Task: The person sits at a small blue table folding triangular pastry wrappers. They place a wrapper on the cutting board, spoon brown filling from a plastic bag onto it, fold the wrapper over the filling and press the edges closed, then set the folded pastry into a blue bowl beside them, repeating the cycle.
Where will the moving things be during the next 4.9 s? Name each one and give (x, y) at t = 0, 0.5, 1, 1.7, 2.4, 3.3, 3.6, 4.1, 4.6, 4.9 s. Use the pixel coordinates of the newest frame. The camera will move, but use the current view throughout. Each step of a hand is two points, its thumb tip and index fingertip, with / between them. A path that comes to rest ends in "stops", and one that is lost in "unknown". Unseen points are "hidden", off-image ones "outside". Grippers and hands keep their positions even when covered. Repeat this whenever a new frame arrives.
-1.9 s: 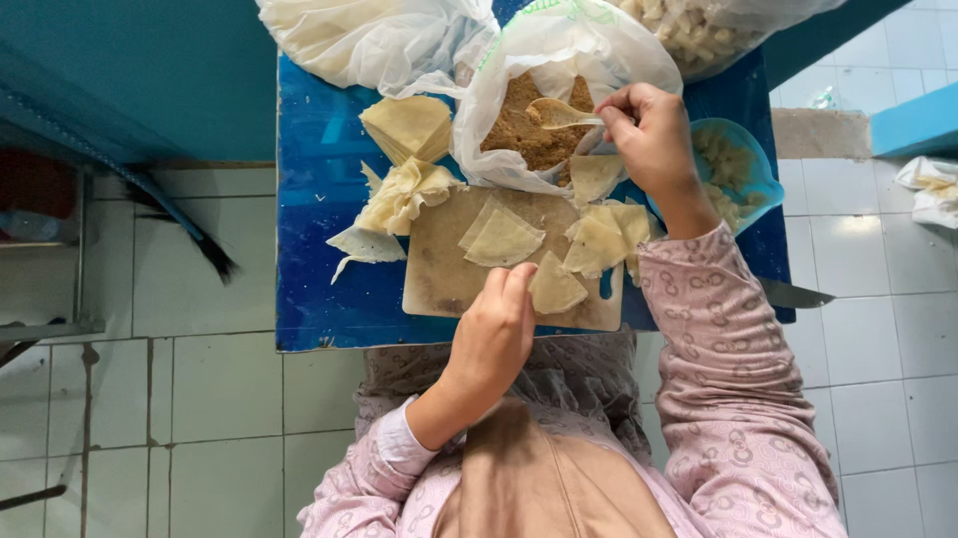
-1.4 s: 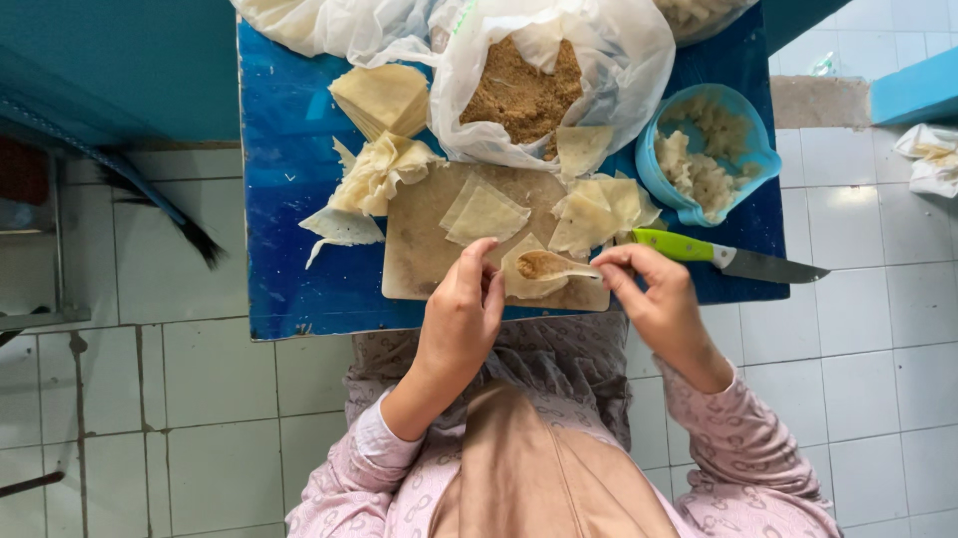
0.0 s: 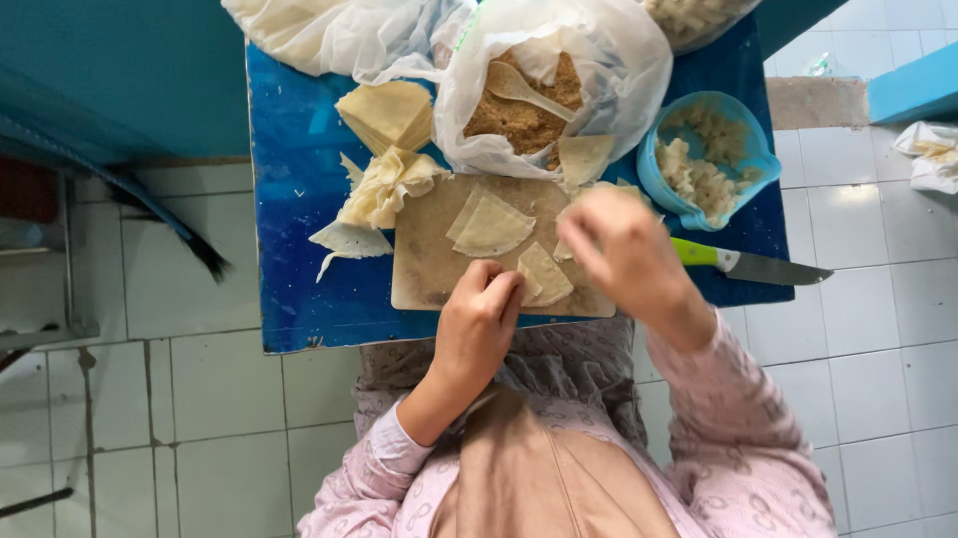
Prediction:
left hand: (520, 289)/(517, 279) (523, 289)/(513, 270) (521, 289)/(517, 267) (523, 303)/(526, 280) (514, 293)/(520, 281) (511, 286)/(518, 271) (516, 324)/(519, 294) (518, 313)/(524, 268) (509, 291)/(524, 237) (452, 256)/(460, 196)
right hand: (561, 229)/(572, 224) (554, 283)/(557, 269) (539, 297)/(549, 279) (545, 304)/(539, 286) (545, 295)/(545, 278) (538, 287)/(539, 271) (541, 316)/(538, 291) (547, 314)/(547, 276) (544, 300)/(545, 264) (541, 294)/(545, 246)

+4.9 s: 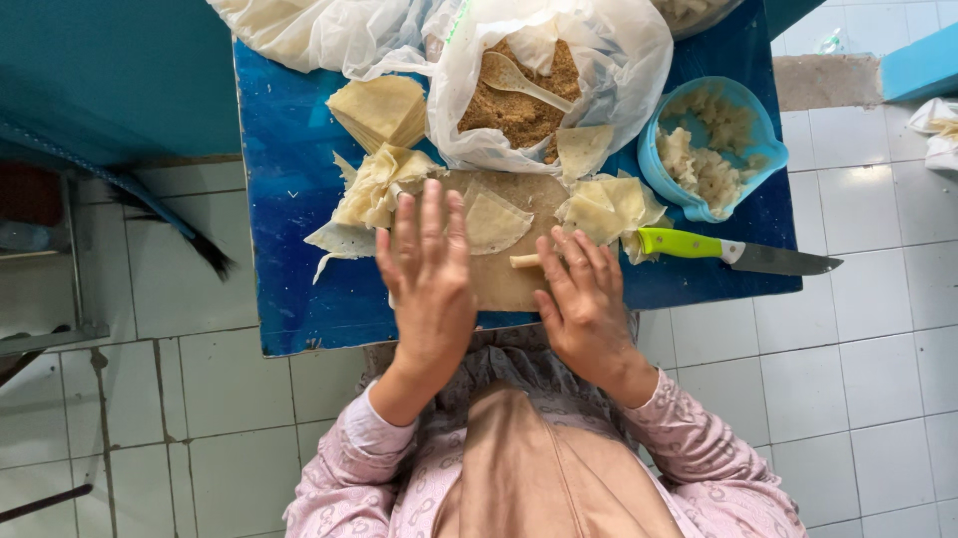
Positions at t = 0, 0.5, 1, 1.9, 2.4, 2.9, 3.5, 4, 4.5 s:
translucent plastic spoon: (519, 82) (519, 82) (519, 82) (519, 82) (528, 85) (547, 94) (547, 278) (543, 277) (503, 118)
triangular pastry wrapper: (530, 262) (518, 245) hidden hidden hidden hidden hidden hidden hidden
triangular pastry wrapper: (495, 221) (495, 221) (495, 221) (495, 221) (495, 221) (495, 221) (495, 221) (521, 268) (529, 269)
left hand: (448, 255)/(454, 195) (422, 230)/(405, 180) (429, 254)/(441, 225) (453, 262)/(455, 232) (506, 292)/(499, 292) (493, 292)/(490, 281) (491, 295)/(483, 268) (499, 296)/(485, 252) (510, 293)/(504, 275)
right hand: (540, 292)/(542, 244) (535, 247)/(534, 231) unknown

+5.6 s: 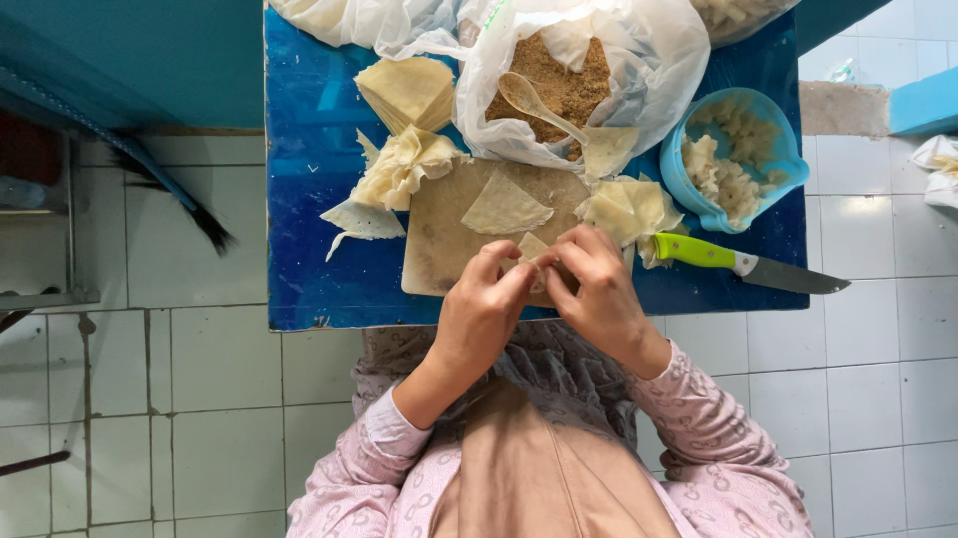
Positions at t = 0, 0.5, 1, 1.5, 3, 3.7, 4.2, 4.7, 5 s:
left hand: (529, 281)/(527, 269) (540, 305)/(536, 271) (530, 276)/(531, 265) (514, 289)/(529, 266) (516, 290)/(525, 262) (512, 282)/(525, 234) (464, 232)/(454, 189) (489, 224)/(480, 217) (483, 216)/(473, 182)
right hand: (548, 270)/(545, 261) (558, 287)/(555, 273) (555, 273)/(561, 266) (549, 276)/(546, 260) (549, 284)/(545, 265) (563, 287)/(551, 246) (536, 259)/(535, 232) outside (556, 238)/(544, 220)

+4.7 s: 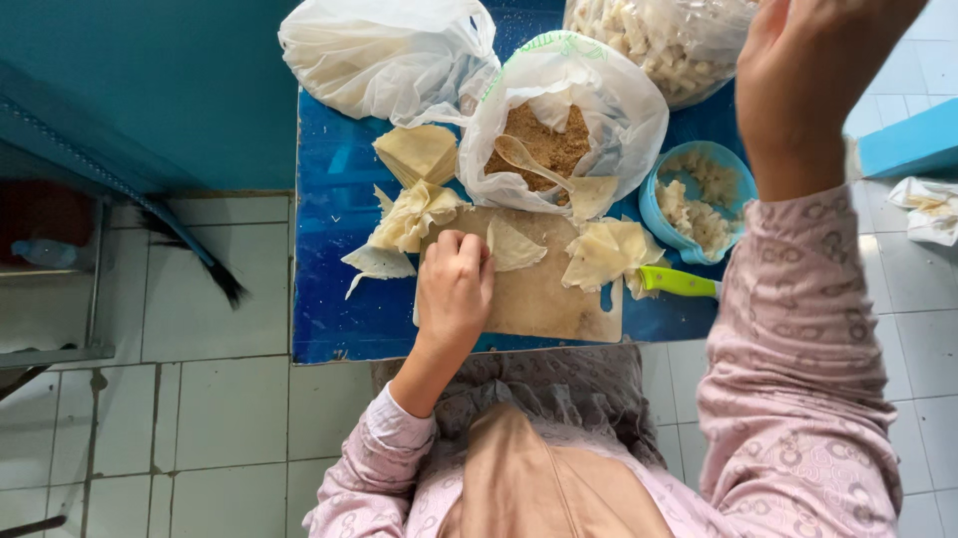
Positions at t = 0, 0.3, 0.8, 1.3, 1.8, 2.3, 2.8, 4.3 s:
translucent plastic spoon: (528, 160) (528, 160) (528, 160) (548, 158) (552, 152) (536, 280) (538, 293) (535, 139)
triangular pastry wrapper: (513, 247) (505, 243) (525, 278) (518, 285) (518, 291) (515, 295) (515, 295) (511, 279)
left hand: (491, 260)/(483, 253) (485, 253)/(476, 224) (507, 290)/(501, 257) (501, 295)/(493, 262) (492, 292)/(486, 258) (486, 303)/(476, 265) (489, 305)/(477, 264) (494, 298)/(488, 284)
right hand: (778, 6)/outside (549, 269)/(538, 254) (575, 237)/(559, 219) (574, 171)/(582, 171) (583, 152)/(582, 154) (586, 285)/(580, 281) (579, 312)/(577, 304) (549, 312)/(520, 286)

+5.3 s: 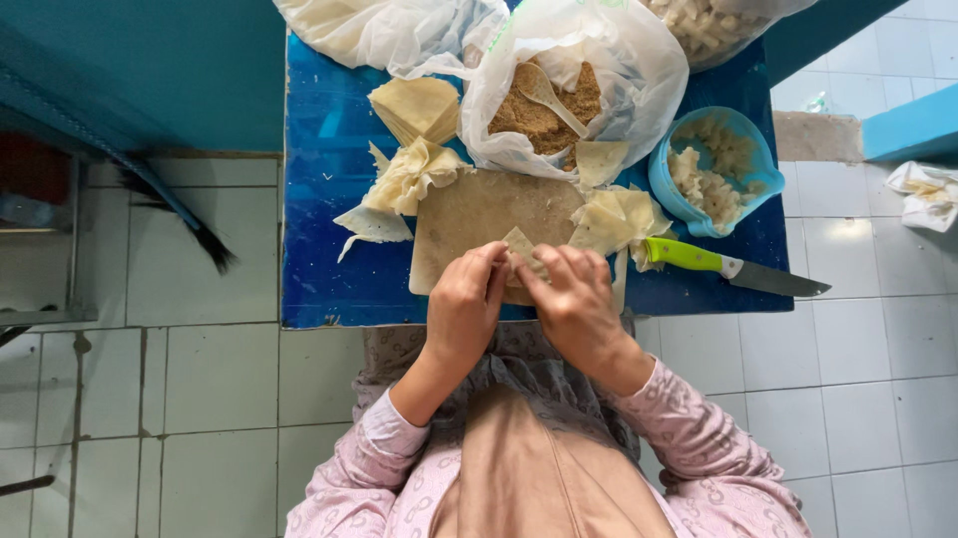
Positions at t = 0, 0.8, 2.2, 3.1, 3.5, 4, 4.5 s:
left hand: (504, 267)/(501, 245) (502, 266)/(500, 257) (494, 282)/(508, 260) (506, 250)/(495, 246) (487, 266)/(498, 246) (493, 269)/(503, 226) (505, 262)/(507, 213)
right hand: (539, 292)/(519, 259) (541, 275)/(548, 269) (531, 269)/(537, 265) (523, 253)/(527, 245) (526, 262)/(525, 244) (529, 264)/(526, 231) (535, 260)/(532, 230)

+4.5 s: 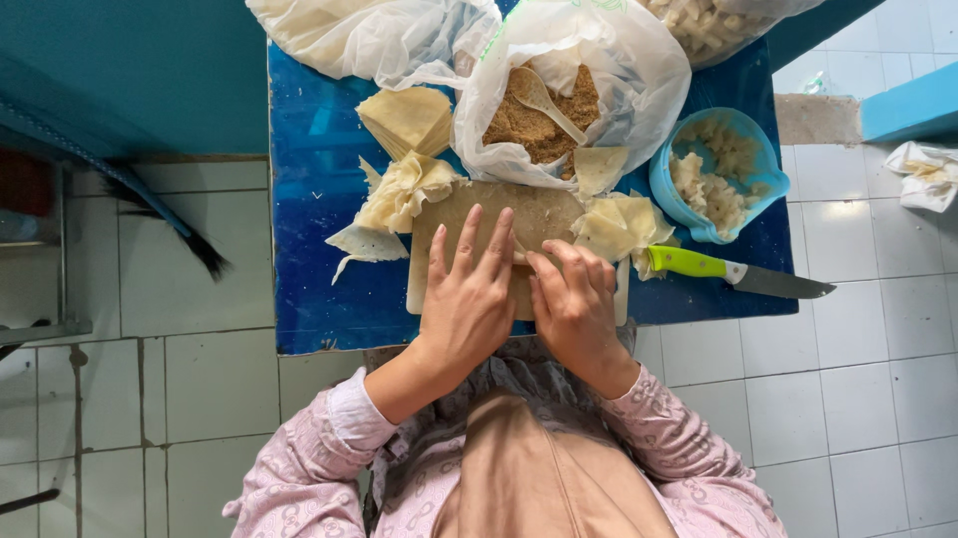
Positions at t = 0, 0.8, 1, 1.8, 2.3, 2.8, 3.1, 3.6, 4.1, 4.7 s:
triangular pastry wrapper: (521, 257) (520, 256) (515, 245) (513, 231) (617, 113) hidden hidden hidden hidden hidden
stack of triangular wrappers: (406, 120) (406, 120) (406, 120) (406, 120) (406, 120) (406, 120) (406, 120) (391, 116) (470, 247) (452, 254)
left hand: (505, 283)/(505, 232) (517, 272)/(513, 210) (506, 269)/(495, 197) (420, 271)/(375, 213) (430, 278)/(375, 223) (359, 280)/(325, 243) (367, 275)/(332, 236) (383, 273)/(350, 236) (405, 253)/(472, 216) (445, 256)/(455, 224)
right hand: (536, 280)/(532, 251) (528, 271)/(528, 230) (527, 262)/(527, 233) (516, 242)/(524, 228) (645, 141)/(654, 140) (442, 203)/(421, 187) (393, 215)/(398, 203) (369, 102)/(390, 99) (511, 308)/(490, 286) (578, 238)/(565, 233)

